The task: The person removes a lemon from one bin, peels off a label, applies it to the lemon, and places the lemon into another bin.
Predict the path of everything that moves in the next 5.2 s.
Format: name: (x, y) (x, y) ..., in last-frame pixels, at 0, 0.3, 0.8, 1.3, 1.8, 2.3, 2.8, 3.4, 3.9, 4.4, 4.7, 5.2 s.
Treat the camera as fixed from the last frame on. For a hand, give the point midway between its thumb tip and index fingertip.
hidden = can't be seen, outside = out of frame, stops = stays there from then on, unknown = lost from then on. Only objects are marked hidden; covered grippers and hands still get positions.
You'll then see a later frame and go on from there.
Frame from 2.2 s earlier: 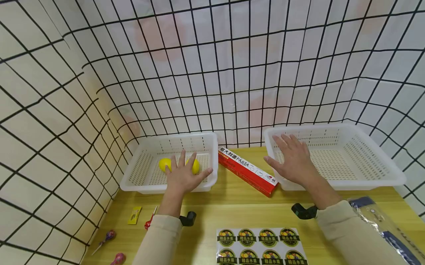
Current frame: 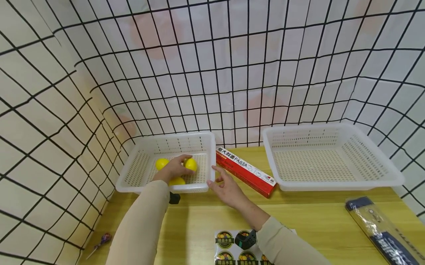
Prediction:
yellow lemon: (191, 166) (190, 166) (188, 158) (196, 169) (226, 195) (245, 203) stops
white sheet of round stickers: (252, 251) (252, 251) (252, 251) (252, 251) (252, 251) (252, 251) (259, 251) (245, 249) stops
round dark fruit sticker: (287, 238) (287, 238) (287, 238) (287, 238) (287, 238) (287, 238) (287, 238) (272, 235) (264, 232) (264, 233) (265, 234) (259, 231)
round dark fruit sticker: (266, 238) (266, 238) (266, 238) (266, 238) (266, 238) (266, 238) (266, 238) (252, 237) (248, 234) (248, 236) stops
left hand: (197, 164) (196, 165) (197, 158) (206, 165) (234, 192) (252, 199) (255, 195) (247, 209) (258, 238) (258, 237) (258, 236) (256, 229)
right hand: (213, 173) (212, 173) (213, 172) (228, 186) (262, 211) (286, 225) (287, 234) (272, 233) (264, 230) (266, 228) stops

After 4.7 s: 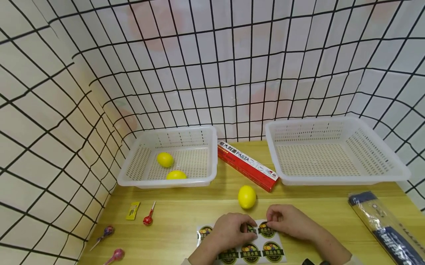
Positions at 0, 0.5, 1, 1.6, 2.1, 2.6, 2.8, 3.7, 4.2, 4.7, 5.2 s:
yellow lemon: (247, 197) (247, 197) (247, 197) (247, 197) (247, 197) (247, 197) (247, 197) (247, 197) (249, 199) (255, 196) (256, 197)
round dark fruit sticker: (267, 229) (261, 227) (254, 208) (247, 188) (247, 191) (248, 191) (247, 191) (247, 192) (249, 194) (255, 194) (255, 198)
left hand: (259, 231) (258, 224) (250, 208) (243, 186) (243, 187) (243, 187) (243, 187) (243, 189) (245, 191) (250, 190) (251, 191)
right hand: (269, 223) (267, 222) (262, 208) (256, 185) (255, 189) (256, 188) (257, 188) (256, 189) (257, 192) (249, 190) (254, 185)

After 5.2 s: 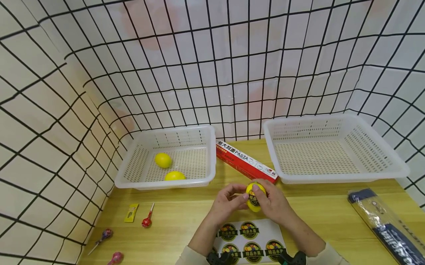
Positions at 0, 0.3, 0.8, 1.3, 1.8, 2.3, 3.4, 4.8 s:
yellow lemon: (256, 197) (250, 201) (248, 205) (244, 198) (253, 195) (249, 197) (250, 203) (256, 198)
round dark fruit sticker: (255, 198) (252, 205) (248, 203) (242, 196) (253, 194) (252, 197) (255, 205) (256, 196)
left hand: (251, 191) (254, 194) (253, 195) (243, 190) (250, 191) (250, 194) (256, 198) (260, 197)
right hand: (254, 185) (252, 187) (255, 186) (251, 186) (253, 187) (258, 188) (259, 190) (268, 181)

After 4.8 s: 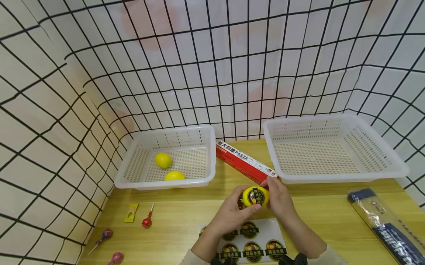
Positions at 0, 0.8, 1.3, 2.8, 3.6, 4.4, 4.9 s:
yellow lemon: (256, 197) (253, 196) (256, 195) (288, 160) (291, 163) (313, 151) (313, 151)
round dark fruit sticker: (256, 196) (255, 196) (257, 195) (296, 159) hidden (316, 151) (316, 151)
left hand: (260, 197) (256, 193) (258, 192) (290, 159) (290, 160) (250, 194) (207, 185)
right hand: (268, 181) (310, 179) (324, 171) (323, 172) (324, 172) (322, 176) (273, 185)

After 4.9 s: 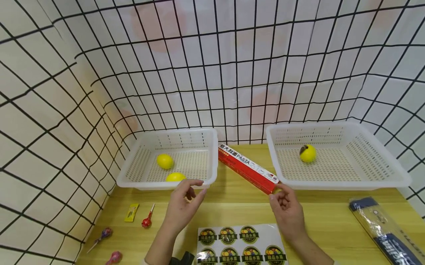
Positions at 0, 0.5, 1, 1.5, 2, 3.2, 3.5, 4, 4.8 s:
yellow lemon: (176, 178) (176, 178) (176, 178) (176, 178) (178, 177) (181, 173) (197, 198) (230, 217) (243, 201)
left hand: (209, 187) (187, 168) (184, 169) (182, 173) (182, 175) (186, 166) (203, 190) (235, 209) (238, 192)
right hand: (275, 189) (229, 183) (212, 169) (210, 170) (210, 170) (221, 178) (235, 199) (250, 229) (248, 232)

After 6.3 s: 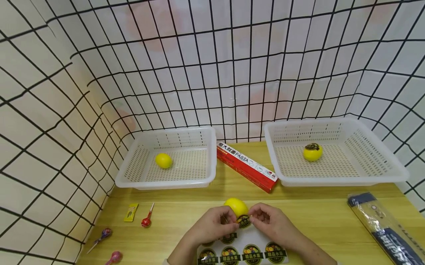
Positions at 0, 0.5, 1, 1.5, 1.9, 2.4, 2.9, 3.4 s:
round dark fruit sticker: (244, 221) (238, 208) (236, 201) (234, 200) (234, 203) stops
left hand: (240, 225) (236, 217) (233, 207) stops
right hand: (251, 216) (244, 201) (242, 193) (241, 193) (241, 195) stops

